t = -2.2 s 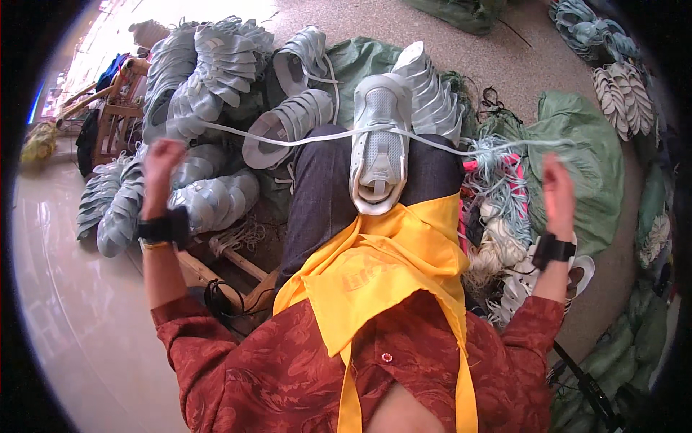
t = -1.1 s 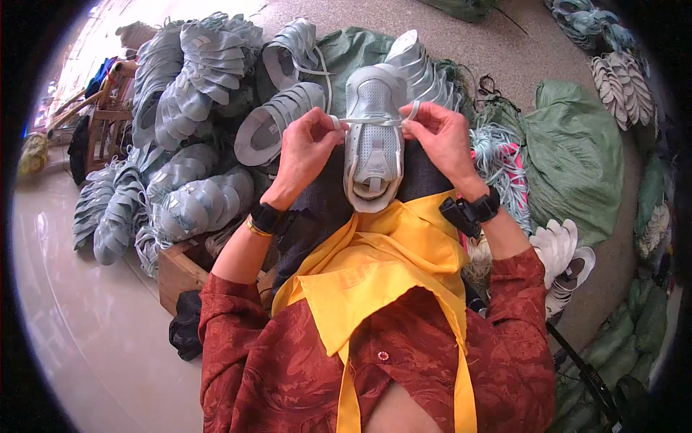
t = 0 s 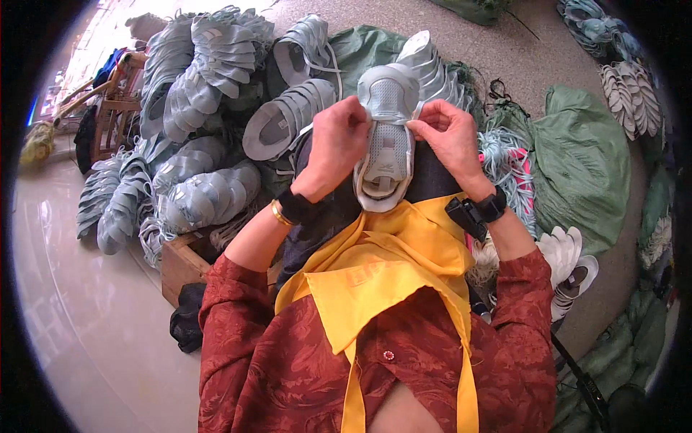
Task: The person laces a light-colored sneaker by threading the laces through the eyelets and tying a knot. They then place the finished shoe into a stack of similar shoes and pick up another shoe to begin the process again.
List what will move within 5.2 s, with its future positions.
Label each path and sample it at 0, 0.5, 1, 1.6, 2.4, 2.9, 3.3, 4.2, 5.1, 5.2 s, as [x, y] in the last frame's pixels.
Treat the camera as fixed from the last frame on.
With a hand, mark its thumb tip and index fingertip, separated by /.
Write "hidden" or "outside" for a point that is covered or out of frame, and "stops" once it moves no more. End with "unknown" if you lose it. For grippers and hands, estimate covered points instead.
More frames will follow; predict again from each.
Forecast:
pale blue flat shoelace: [387, 119] [386, 118] [388, 119] [382, 117] [416, 123] [447, 114] [440, 121] [387, 127] stops
left hand: [365, 121]/[358, 121] [366, 121]/[356, 118] [374, 135]/[365, 122] [365, 131]/[363, 123] [364, 129]/[356, 124] [380, 121]/[375, 117] [391, 130]/[388, 130] [332, 128]/[325, 123] [371, 123]/[368, 112] [374, 124]/[370, 113]
right hand: [411, 120]/[417, 118] [408, 131]/[416, 124] [416, 135]/[412, 129] [393, 135]/[398, 129] [561, 131]/[540, 120] [633, 159]/[591, 136] [609, 123]/[582, 113] [475, 155]/[473, 145] [404, 123]/[402, 117] [396, 119]/[396, 114]

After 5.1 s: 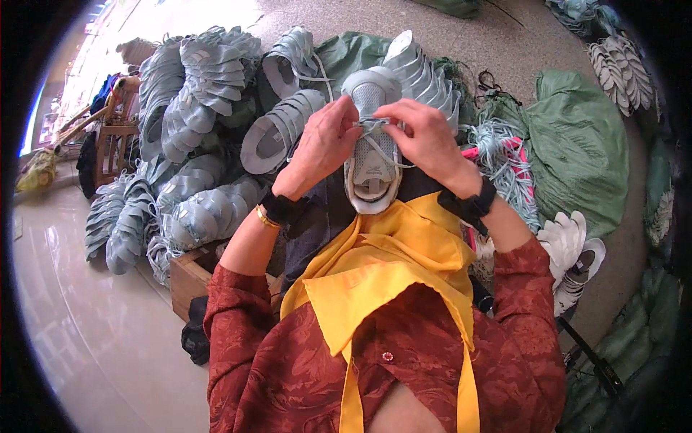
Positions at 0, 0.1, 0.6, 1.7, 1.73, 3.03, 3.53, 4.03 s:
left hand: [356, 129]/[352, 118] [359, 129]/[354, 118] [357, 130]/[351, 126] [358, 118]/[353, 108] [360, 116]/[356, 106] [351, 132]/[355, 121] [358, 142]/[348, 140] [359, 143]/[347, 139]
right hand: [388, 124]/[385, 119] [380, 122]/[379, 117] [387, 115]/[393, 113] [386, 144]/[393, 140] [387, 143]/[395, 140] [425, 158]/[432, 156] [401, 133]/[405, 122] [396, 117]/[398, 116]

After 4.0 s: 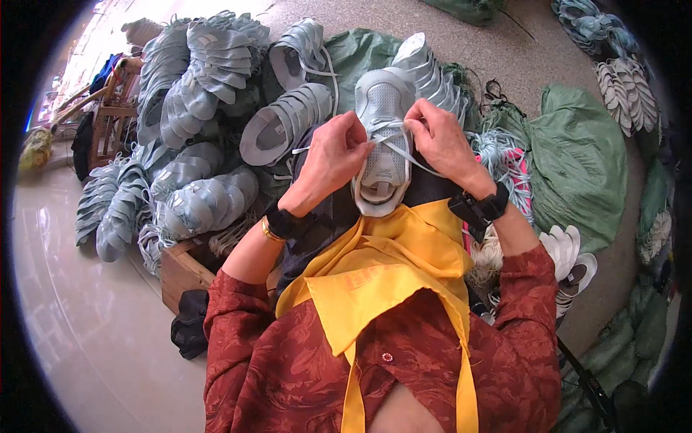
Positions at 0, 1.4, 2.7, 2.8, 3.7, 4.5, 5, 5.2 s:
left hand: [369, 143]/[357, 138] [342, 142]/[338, 138] [180, 184]/[176, 185] [176, 186]/[172, 187] [141, 121]/[142, 118] [345, 142]/[340, 146] [346, 139]/[344, 139] [350, 133]/[346, 136]
right hand: [408, 121]/[410, 119] [412, 156]/[416, 148] [555, 207]/[554, 203] [557, 206]/[556, 203] [556, 156]/[553, 155] [418, 130]/[417, 127] [411, 140]/[415, 136] [412, 140]/[417, 135]

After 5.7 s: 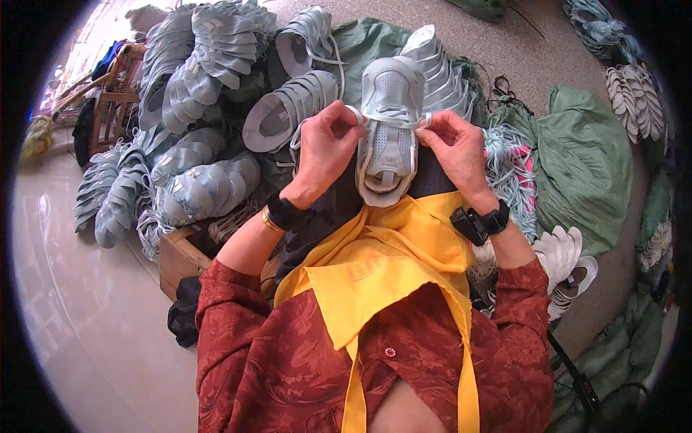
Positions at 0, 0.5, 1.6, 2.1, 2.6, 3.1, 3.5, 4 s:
pale blue flat shoelace: [390, 118] [391, 119] [391, 118] [378, 119] [406, 129] [421, 123] [415, 131] [390, 129]
left hand: [358, 127]/[355, 127] [364, 127]/[351, 126] [367, 135]/[366, 126] [363, 131]/[360, 125] [362, 128]/[359, 123] [399, 134]/[400, 123] [383, 121]/[379, 132] [286, 134]/[269, 140]
right hand: [421, 130]/[425, 127] [422, 129]/[430, 126] [421, 133]/[417, 128] [380, 134]/[385, 128] [485, 134]/[487, 144] [474, 100]/[460, 116] [520, 120]/[515, 133] [519, 182]/[514, 180]

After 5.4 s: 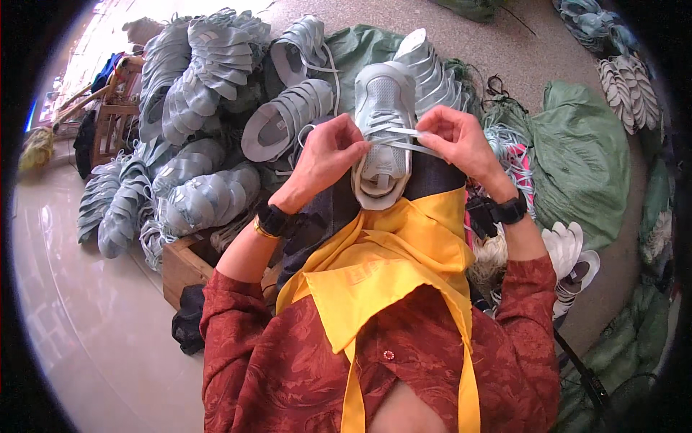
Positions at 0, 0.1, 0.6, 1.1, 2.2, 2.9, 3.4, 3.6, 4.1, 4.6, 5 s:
left hand: [368, 145]/[357, 145] [368, 148]/[357, 148] [314, 162]/[303, 166] [312, 100]/[302, 102] [340, 93]/[333, 95] [341, 131]/[340, 121] [367, 150]/[362, 148] [365, 145]/[359, 144] [373, 144]/[367, 140] [383, 137]/[380, 134] [384, 136]/[383, 134]
right hand: [419, 141]/[417, 131] [422, 144]/[420, 132] [413, 143]/[414, 132] [415, 155]/[418, 156] [490, 185]/[484, 181] [399, 156]/[403, 153] [402, 173]/[400, 158] [399, 178]/[393, 167] [407, 175]/[400, 172] [406, 171]/[403, 166] [410, 157]/[407, 148]

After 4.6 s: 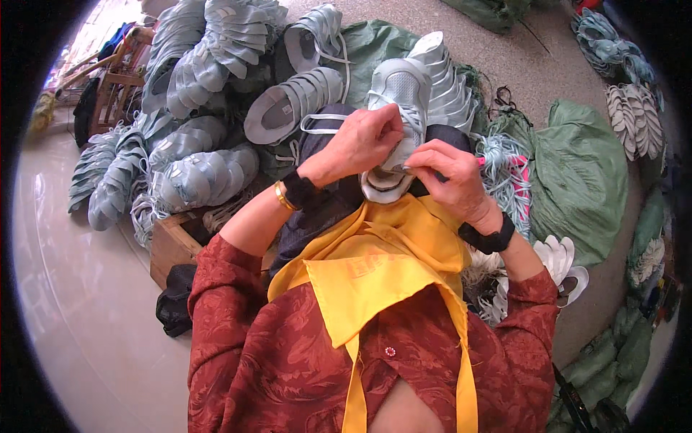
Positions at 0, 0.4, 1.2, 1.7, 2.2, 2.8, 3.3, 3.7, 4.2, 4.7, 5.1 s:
pale blue flat shoelace: [404, 118] [405, 118] [396, 113] [400, 124] [411, 129] [416, 134] [394, 116] [417, 135] [427, 142] [409, 128] [406, 122]
left hand: [395, 131]/[392, 128] [396, 130]/[395, 129] [396, 129]/[384, 125] [365, 105]/[358, 110] [393, 119]/[394, 108] [387, 132]/[396, 123] [383, 114]/[383, 106] [405, 129]/[400, 128] [401, 140]/[398, 140] [406, 153]/[397, 143] [400, 182]/[397, 160]
right hand: [415, 167]/[413, 162] [421, 154]/[420, 144] [420, 130]/[420, 125] [545, 145]/[531, 128] [590, 215]/[588, 207] [514, 184]/[514, 176] [406, 118]/[394, 119] [440, 158]/[443, 165] [520, 157]/[506, 165] [410, 151]/[409, 144] [424, 140]/[429, 139]

